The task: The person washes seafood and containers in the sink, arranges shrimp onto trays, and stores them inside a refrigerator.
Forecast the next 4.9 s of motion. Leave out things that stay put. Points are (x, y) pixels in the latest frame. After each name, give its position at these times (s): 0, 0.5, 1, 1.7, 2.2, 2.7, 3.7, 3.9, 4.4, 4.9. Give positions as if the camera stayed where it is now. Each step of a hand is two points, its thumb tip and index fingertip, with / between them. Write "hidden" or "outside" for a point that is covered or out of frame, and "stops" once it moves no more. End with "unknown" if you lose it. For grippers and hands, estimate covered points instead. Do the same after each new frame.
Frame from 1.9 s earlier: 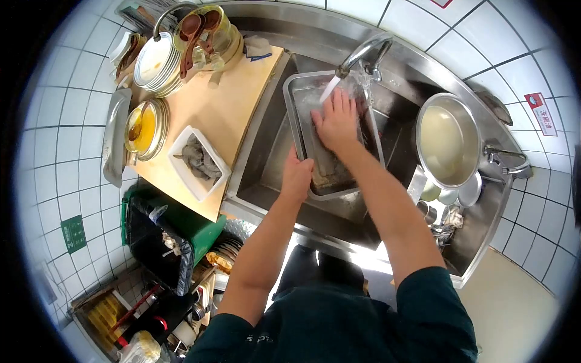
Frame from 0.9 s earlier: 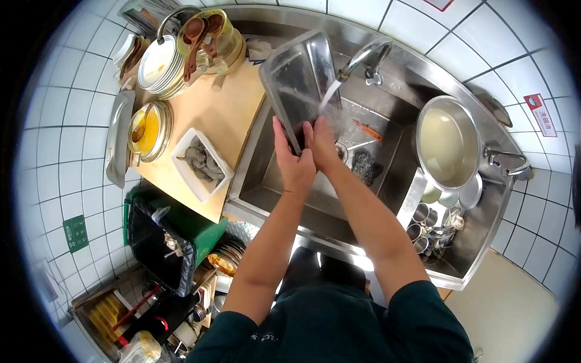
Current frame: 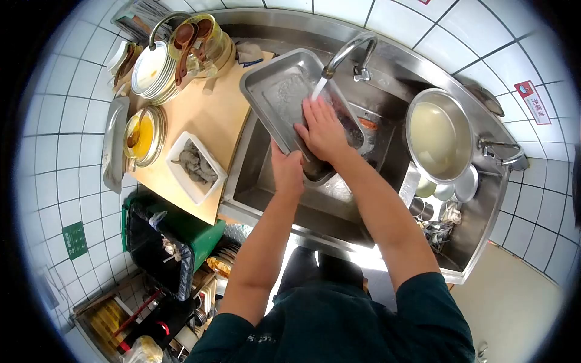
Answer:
rectangular metal tray: (301, 113) (329, 127) (315, 112) (313, 140) (329, 161) (352, 162) (203, 140) stops
white rectangular plastic container: (196, 167) (196, 167) (196, 167) (196, 167) (196, 167) (194, 166) (166, 203) (195, 177) (252, 144) (282, 153)
bunch of raw grey shrimp: (196, 164) (196, 164) (196, 164) (196, 164) (196, 164) (194, 165) (168, 206) (189, 186) hidden hidden
left hand: (303, 155)/(288, 128) (312, 163)/(306, 139) (299, 139)/(298, 135) (290, 159)/(287, 148) (283, 159)/(290, 160) (204, 185)/(212, 182) (164, 240)/(160, 224) (186, 216)/(178, 206) (253, 190)/(216, 168) (276, 195)/(250, 164)
right hand: (299, 124)/(310, 99) (298, 130)/(298, 108) (358, 122)/(368, 113) (384, 79)/(371, 77) (337, 182)/(325, 187) (349, 188)/(321, 196) (223, 173)/(232, 150) (197, 180)/(210, 149) (237, 137)/(238, 124) (259, 145)/(242, 142)

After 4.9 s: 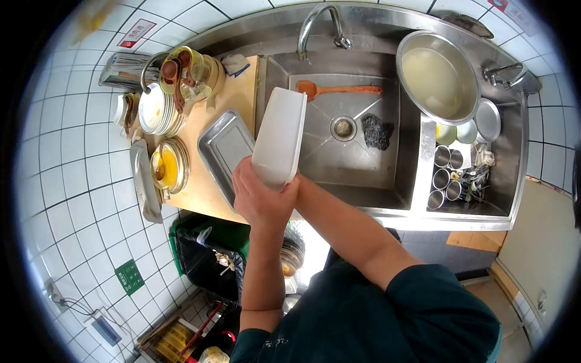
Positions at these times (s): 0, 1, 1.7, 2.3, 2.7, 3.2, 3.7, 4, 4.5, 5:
rectangular metal tray: (228, 154) (228, 154) (237, 161) (246, 164) (266, 181) (273, 179) (286, 165) (293, 155) (299, 162) (277, 228)
white rectangular plastic container: (280, 138) (220, 165) (186, 207) (205, 198) (205, 198) (205, 198) (205, 198) (205, 198) (206, 199) (269, 291)
bunch of raw grey shrimp: hidden hidden (231, 157) (243, 158) (261, 178) (261, 172) (281, 164) (290, 157) (295, 164) (273, 232)
left hand: (286, 176)/(252, 156) (241, 192)/(201, 189) (181, 227)/(186, 225) (255, 196)/(242, 182) (261, 184)/(250, 170) (292, 195)/(290, 177) (297, 217)/(297, 208) (283, 213)/(269, 201) (220, 218)/(226, 216) (287, 305)/(281, 301)
right hand: (263, 138)/(248, 141) (224, 153)/(221, 151) (263, 164)/(264, 154) (282, 177)/(281, 165) (306, 192)/(303, 179) (320, 191)/(314, 179) (328, 177)/(322, 166) (334, 172)/(330, 159) (344, 172)/(337, 160) (316, 233)/(313, 224)

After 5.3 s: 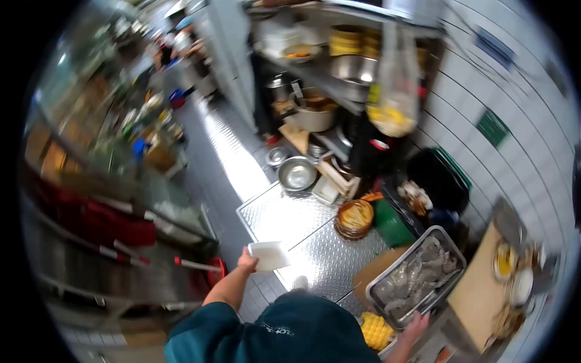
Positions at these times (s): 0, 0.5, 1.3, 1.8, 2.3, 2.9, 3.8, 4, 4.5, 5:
rectangular metal tray: (416, 278) (288, 185) (221, 105) (198, 89) (200, 82) (195, 69) (198, 66) stops
white rectangular plastic container: (269, 256) (212, 285) (191, 194) (169, 134) (179, 101) (180, 87) (187, 77) (194, 69) (209, 56) (210, 58)
bunch of raw grey shrimp: (417, 277) (289, 184) (221, 105) (198, 89) (200, 82) (195, 69) (199, 65) stops
left hand: (258, 259)/(245, 246) (208, 290)/(201, 293) (189, 203)/(188, 208) (167, 140)/(167, 142) (174, 105)/(175, 108) (176, 90)/(177, 92) (183, 80)/(185, 81) (190, 72)/(191, 74) (205, 58)/(205, 61) (192, 63)/(196, 63)
right hand: (415, 311)/(423, 302) (306, 207)/(306, 196) (234, 106)/(232, 104) (205, 88)/(205, 88) (207, 80)/(208, 81) (196, 69)/(197, 70) (196, 66)/(199, 65) (195, 65)/(199, 64) (194, 63)/(197, 62) (203, 62)/(206, 64)

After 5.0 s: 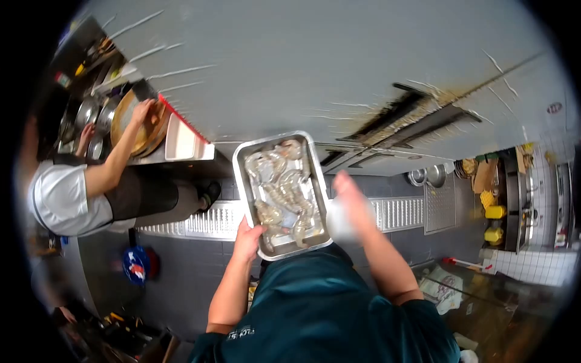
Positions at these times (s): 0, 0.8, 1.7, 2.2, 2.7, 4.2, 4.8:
rectangular metal tray: (282, 195) (337, 205) (400, 195) (427, 186) (433, 180) (450, 189) (455, 124)
bunch of raw grey shrimp: (282, 192) (336, 201) (400, 192) (427, 183) (434, 178) (448, 189) (450, 117)
grey refrigerator door with blue lining: (481, 116) (494, 168) (501, 202) stops
round steel bowl: hidden hidden (476, 105) (476, 105) (474, 110) (452, 147) (400, 181)
bunch of pinkish shrimp: hidden hidden hidden hidden (476, 110) (457, 190) (464, 116)
left hand: (266, 227)/(263, 208) (307, 225)/(312, 208) (381, 192)/(380, 177) (464, 127)/(461, 111) (469, 115)/(467, 107) (436, 166)/(438, 157) (396, 213)/(390, 199)
right hand: (350, 182)/(348, 177) (434, 200)/(435, 192) (406, 226)/(408, 214) (429, 216)/(431, 207) (435, 209)/(438, 201) (455, 217)/(455, 207) (474, 138)/(471, 137)

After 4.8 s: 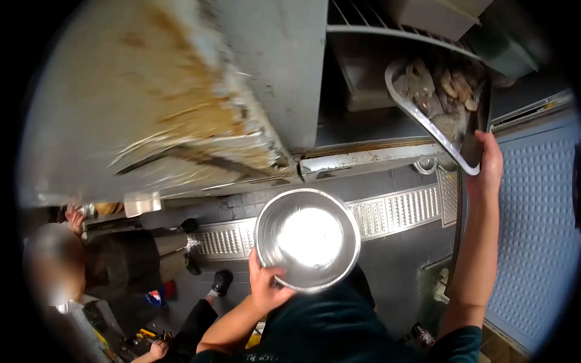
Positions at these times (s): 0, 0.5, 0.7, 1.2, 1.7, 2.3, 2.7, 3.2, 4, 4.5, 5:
rectangular metal tray: (439, 107) (436, 104) (434, 93) hidden hidden hidden hidden hidden hidden hidden hidden
white rectangular plastic container: (142, 204) (142, 204) (142, 204) (142, 204) (142, 204) (142, 204) (142, 204) (142, 204) (142, 204) (145, 180) (168, 230)
bunch of raw grey shrimp: (427, 95) (429, 97) (430, 79) hidden hidden hidden hidden hidden hidden hidden hidden
grey refrigerator door with blue lining: (531, 231) (531, 231) (531, 231) (531, 231) (531, 231) (537, 254) outside (85, 332) stops
round steel bowl: (307, 240) (326, 236) (325, 238) (314, 234) (350, 224) (303, 247) (216, 236) (175, 233) (131, 148) stops
bunch of pinkish shrimp: (458, 87) (455, 83) (454, 76) hidden hidden hidden hidden hidden hidden hidden hidden
left hand: (302, 282)/(283, 269) (318, 265)/(308, 251) (313, 265)/(304, 252) (307, 270)/(296, 257) (339, 274)/(329, 261) (303, 303)/(285, 297) (223, 276)/(208, 276) (177, 252)/(170, 256) (163, 240)/(157, 239) (271, 343)/(274, 344) (263, 356)/(265, 357)
right hand: (482, 133)/(476, 130) (484, 120)/(474, 119) (484, 101)/(474, 101) (416, 11)/(411, 7) (425, 263)/(418, 260) (460, 294)/(457, 282) (411, 274)/(400, 257) (328, 228)/(330, 214) (165, 209)/(170, 211) (163, 188)/(164, 186) (187, 217)/(189, 215)

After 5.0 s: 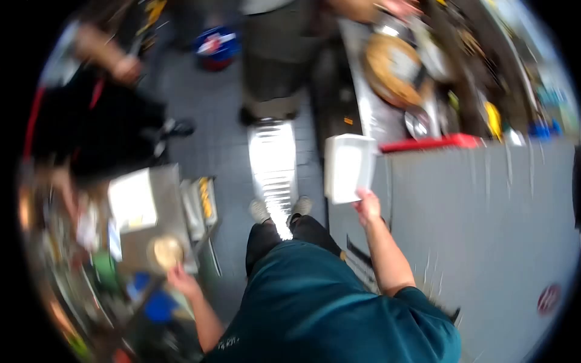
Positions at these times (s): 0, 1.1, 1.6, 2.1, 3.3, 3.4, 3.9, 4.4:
white rectangular plastic container: (350, 169) (392, 319) outside outside (322, 229) (295, 208) (173, 91) (146, 26)
grey refrigerator door with blue lining: (472, 340) outside outside outside hidden hidden hidden hidden
round plastic tub of pale yellow paste: (166, 252) (364, 261) (398, 329) (445, 345) hidden hidden hidden hidden
left hand: (183, 270)/(182, 271) (342, 271)/(351, 267) (382, 325)/(392, 322) (438, 341)/(443, 335) (220, 245)/(210, 230) (209, 240)/(199, 225) (162, 153)/(157, 142) (139, 107)/(133, 103)
right hand: (360, 192)/(356, 189) (400, 318)/(409, 316) outside outside (370, 220)/(366, 200) (344, 191)/(336, 171) (211, 73)/(212, 76) (170, 16)/(172, 23)

